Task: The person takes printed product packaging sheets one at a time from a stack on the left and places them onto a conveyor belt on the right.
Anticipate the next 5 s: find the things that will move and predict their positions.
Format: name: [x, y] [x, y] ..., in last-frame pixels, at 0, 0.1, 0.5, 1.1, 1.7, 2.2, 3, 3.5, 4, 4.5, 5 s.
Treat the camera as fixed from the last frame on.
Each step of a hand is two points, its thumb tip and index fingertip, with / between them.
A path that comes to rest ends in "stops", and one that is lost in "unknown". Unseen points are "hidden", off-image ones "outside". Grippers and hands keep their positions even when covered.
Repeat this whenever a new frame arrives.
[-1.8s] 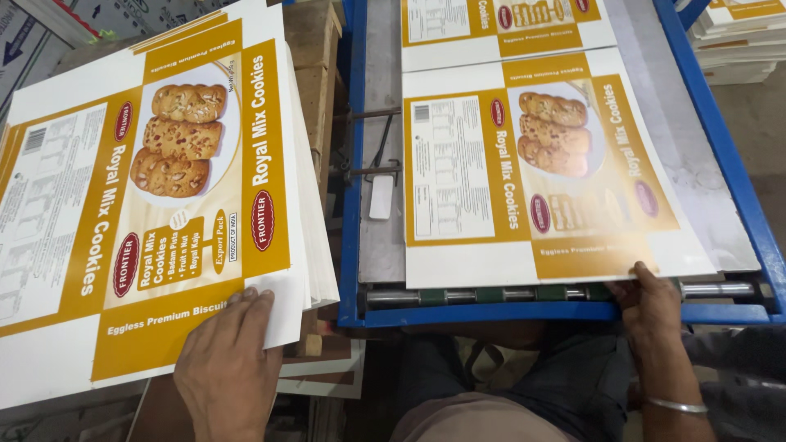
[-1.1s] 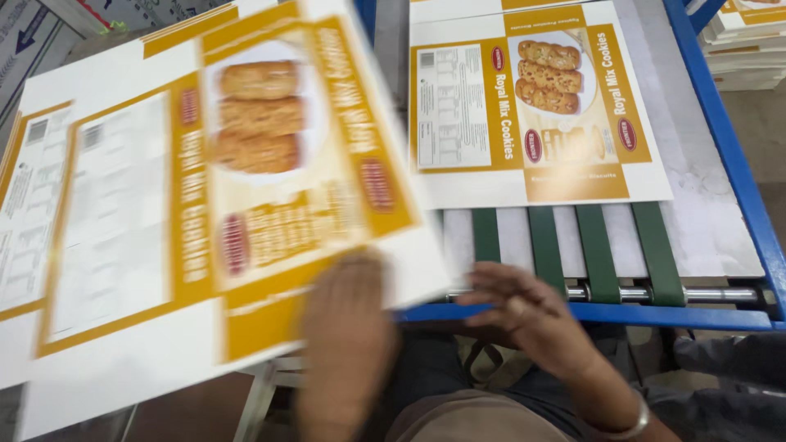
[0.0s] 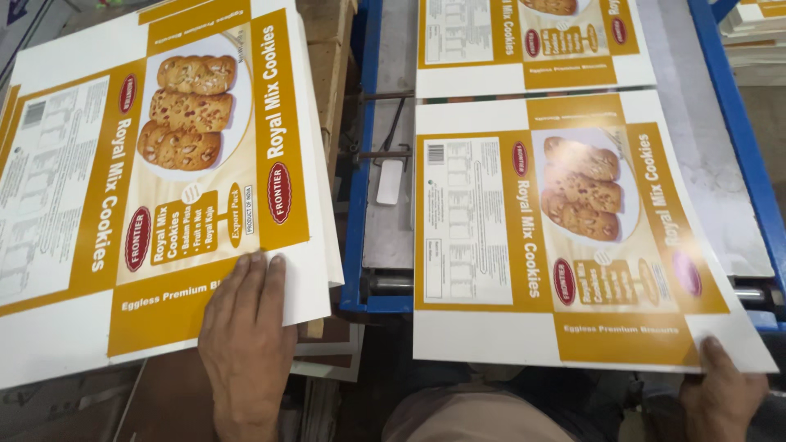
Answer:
printed cookie packaging sheet: [562, 223] [561, 204] [557, 161] [506, 42] [506, 42] [506, 42] [506, 42] [506, 42] hidden hidden hidden
printed cookie packaging sheet: [150, 178] [147, 181] [148, 186] [245, 235] [530, 181] [540, 232] [533, 7] stops
printed cookie packaging sheet: hidden hidden hidden [20, 215] [20, 215] [127, 180] [129, 185] [277, 219] [544, 167] [558, 238] [563, 182]
printed cookie packaging sheet: hidden hidden hidden hidden hidden hidden hidden [52, 193] [52, 193] [137, 168] [143, 164]
left hand: [280, 296]/[275, 261] [274, 304]/[274, 264] [300, 313]/[283, 265] [488, 335]/[473, 278] [293, 292]/[267, 253] [275, 302]/[269, 266] [265, 326]/[256, 277] [463, 325]/[454, 276] [308, 291]/[265, 245] [289, 292]/[267, 253] [287, 296]/[271, 251]
right hand: [707, 343]/[721, 323] [705, 321]/[719, 302] [626, 268]/[616, 262] [520, 292]/[501, 258] [696, 259]/[692, 247] [710, 348]/[717, 326] [597, 280]/[581, 272] [492, 298]/[475, 260] [673, 259]/[700, 249] [702, 360]/[718, 340] [680, 284]/[691, 268]

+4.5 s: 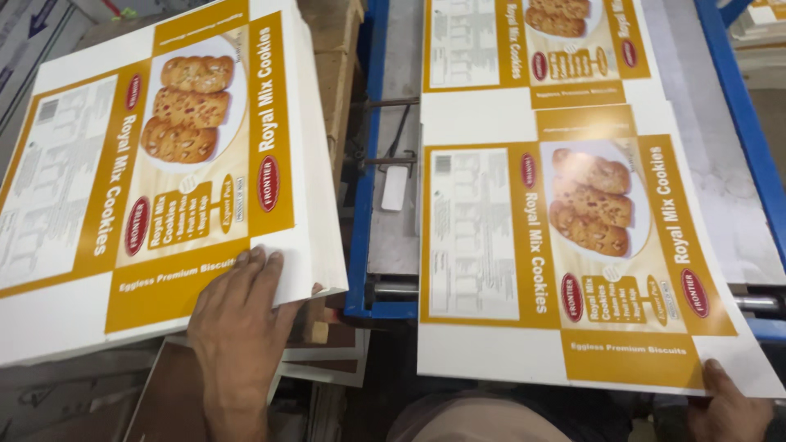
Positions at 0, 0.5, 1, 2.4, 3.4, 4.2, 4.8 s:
printed cookie packaging sheet: [565, 239] [570, 184] [537, 1] [537, 1] [537, 1] hidden hidden
printed cookie packaging sheet: [150, 172] [156, 168] [134, 169] [561, 230] [533, 31] stops
printed cookie packaging sheet: hidden hidden hidden [151, 167] [124, 173] [504, 182] [560, 242]
left hand: [297, 294]/[275, 256] [295, 298]/[279, 253] [200, 282]/[199, 244] [281, 300]/[268, 258] [193, 280]/[185, 246] [309, 296]/[272, 256] [290, 288]/[274, 253]
right hand: [710, 362]/[726, 342] [686, 285]/[698, 270] [597, 289]/[580, 279] [700, 361]/[718, 339] [582, 291]/[566, 279] [653, 251]/[671, 235] [700, 364]/[710, 357]

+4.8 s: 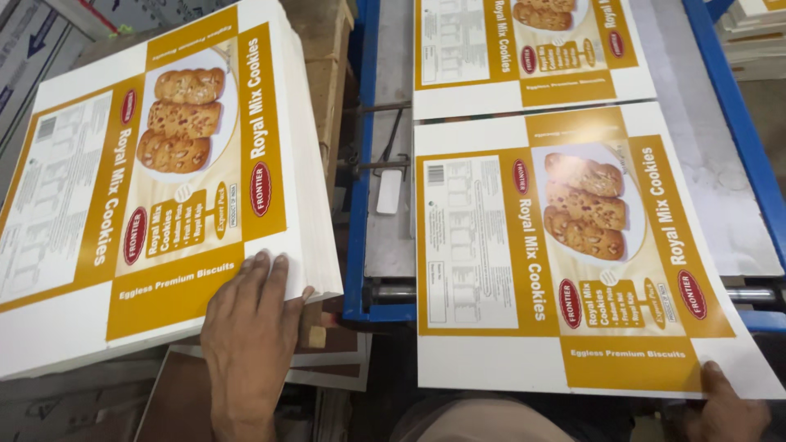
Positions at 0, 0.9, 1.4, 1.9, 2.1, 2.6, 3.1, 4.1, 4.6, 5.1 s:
printed cookie packaging sheet: [565, 243] [515, 38] [515, 38] [515, 38] [515, 38] [515, 38] [515, 38] hidden hidden hidden
printed cookie packaging sheet: [150, 178] [140, 181] [341, 196] [568, 182] [566, 211] [560, 199] [510, 30] stops
printed cookie packaging sheet: hidden hidden [85, 200] [146, 188] [148, 181] [154, 176] [150, 173] [509, 173] [559, 229] [551, 185]
printed cookie packaging sheet: hidden hidden hidden hidden hidden hidden hidden [141, 183] [147, 169] [154, 174]
left hand: [297, 294]/[281, 260] [195, 282]/[185, 255] [469, 345]/[445, 279] [290, 288]/[271, 257] [290, 288]/[275, 257] [288, 295]/[274, 260] [276, 303]/[260, 262] [301, 297]/[274, 253] [288, 291]/[275, 254] [290, 298]/[278, 256]
right hand: [711, 364]/[720, 356] [596, 291]/[580, 281] [530, 266]/[523, 243] [705, 271]/[726, 256] [715, 322]/[732, 301] [704, 311]/[715, 294] [616, 291]/[601, 283] [667, 252]/[681, 233] [713, 353]/[722, 335] [695, 287]/[702, 277]

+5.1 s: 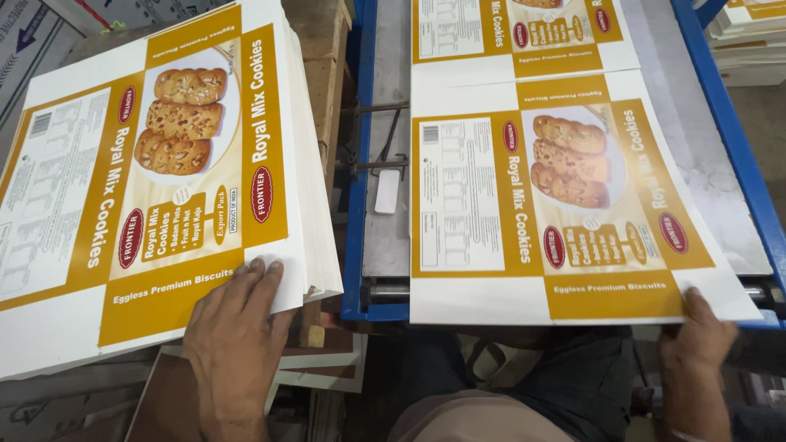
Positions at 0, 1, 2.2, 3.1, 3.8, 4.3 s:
printed cookie packaging sheet: [549, 190] [521, 5] [521, 5] [521, 5] hidden hidden
printed cookie packaging sheet: [147, 182] [360, 201] [553, 206] [506, 37] stops
printed cookie packaging sheet: hidden [92, 200] [142, 185] [178, 195] [540, 177] [556, 229]
printed cookie packaging sheet: hidden hidden hidden [3, 190] [3, 190] [146, 171]
left hand: [287, 307]/[275, 265] [434, 339]/[411, 284] [288, 297]/[274, 270] [320, 292]/[318, 249] [300, 287]/[280, 249] [278, 290]/[274, 257]
right hand: [691, 292]/[698, 281] [555, 260]/[551, 240] [707, 316]/[717, 303] [559, 283]/[535, 260] [683, 259]/[705, 243] [713, 350]/[721, 342]

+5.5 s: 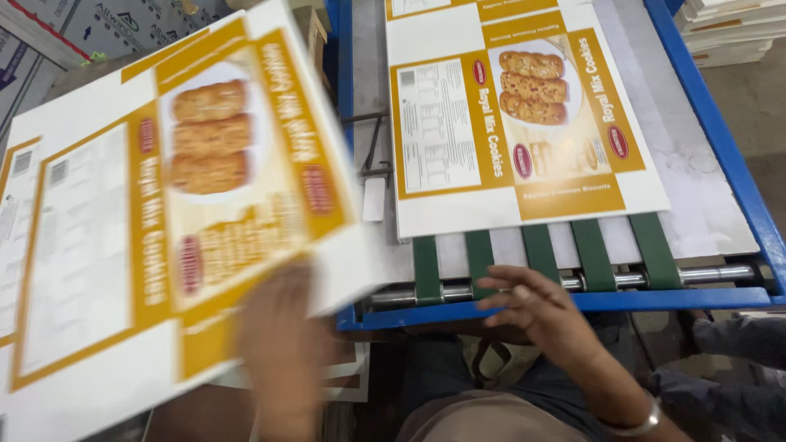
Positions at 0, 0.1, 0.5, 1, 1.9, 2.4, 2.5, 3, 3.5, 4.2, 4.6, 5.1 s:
printed cookie packaging sheet: [172, 221] [250, 221] [418, 199] [527, 205] [459, 25] [459, 25] [459, 25] [459, 25] [459, 25] [459, 25] [459, 25] hidden
printed cookie packaging sheet: [18, 215] [18, 215] [18, 215] [133, 210] [137, 201] [212, 213] [258, 213] [483, 156] [531, 212] [511, 145] [439, 8] [439, 8]
printed cookie packaging sheet: hidden hidden hidden hidden hidden [36, 215] [36, 215] [36, 215] [128, 191] [132, 193] [126, 197] [321, 196]
left hand: [310, 320]/[303, 271] [426, 316]/[412, 272] [339, 331]/[297, 286] [270, 311]/[256, 284] [278, 325]/[259, 283] [385, 298]/[373, 257] [457, 313]/[444, 265] [293, 305]/[260, 265] [281, 308]/[262, 270] [282, 320]/[262, 272] [179, 296]/[171, 265] [413, 336]/[382, 282]
right hand: [519, 290]/[494, 272] [487, 307]/[460, 279] [616, 239]/[623, 219] [700, 297]/[710, 276] [601, 272]/[589, 265] [507, 283]/[482, 260] [486, 281]/[468, 258] [645, 234]/[670, 217] [696, 324]/[709, 302] [627, 257]/[617, 249] [577, 264]/[559, 255] [546, 239]/[540, 222]

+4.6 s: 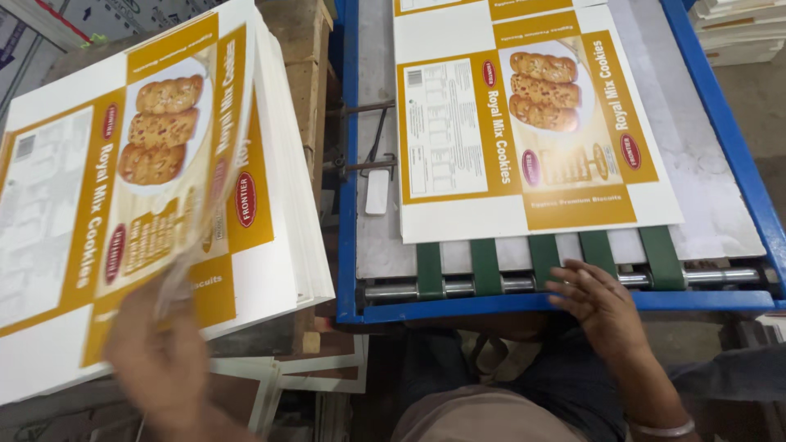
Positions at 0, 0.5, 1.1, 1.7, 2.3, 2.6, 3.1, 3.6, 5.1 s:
printed cookie packaging sheet: [123, 196] [339, 216] [550, 200] [532, 179] [519, 120] [515, 66] [515, 66] [515, 66] hidden
printed cookie packaging sheet: hidden [89, 202] [136, 190] [134, 190] [129, 194] [118, 191] [365, 189] [544, 192] [518, 84]
printed cookie packaging sheet: hidden hidden hidden hidden hidden hidden [104, 180] [104, 180] [285, 194]
left hand: [177, 298]/[168, 265] [418, 346]/[388, 289] [272, 304]/[261, 270] [267, 311]/[257, 275] [259, 321]/[244, 278] [199, 307]/[183, 265] [393, 319]/[362, 268] [273, 296]/[253, 261] [480, 334]/[456, 276]
right hand: [584, 273]/[565, 262] [555, 247]/[549, 229] [709, 308]/[722, 288] [690, 267]/[697, 254] [598, 221]/[584, 222] [546, 240]/[533, 233] [565, 230]/[555, 219] [700, 296]/[723, 293] [494, 263]/[482, 238]

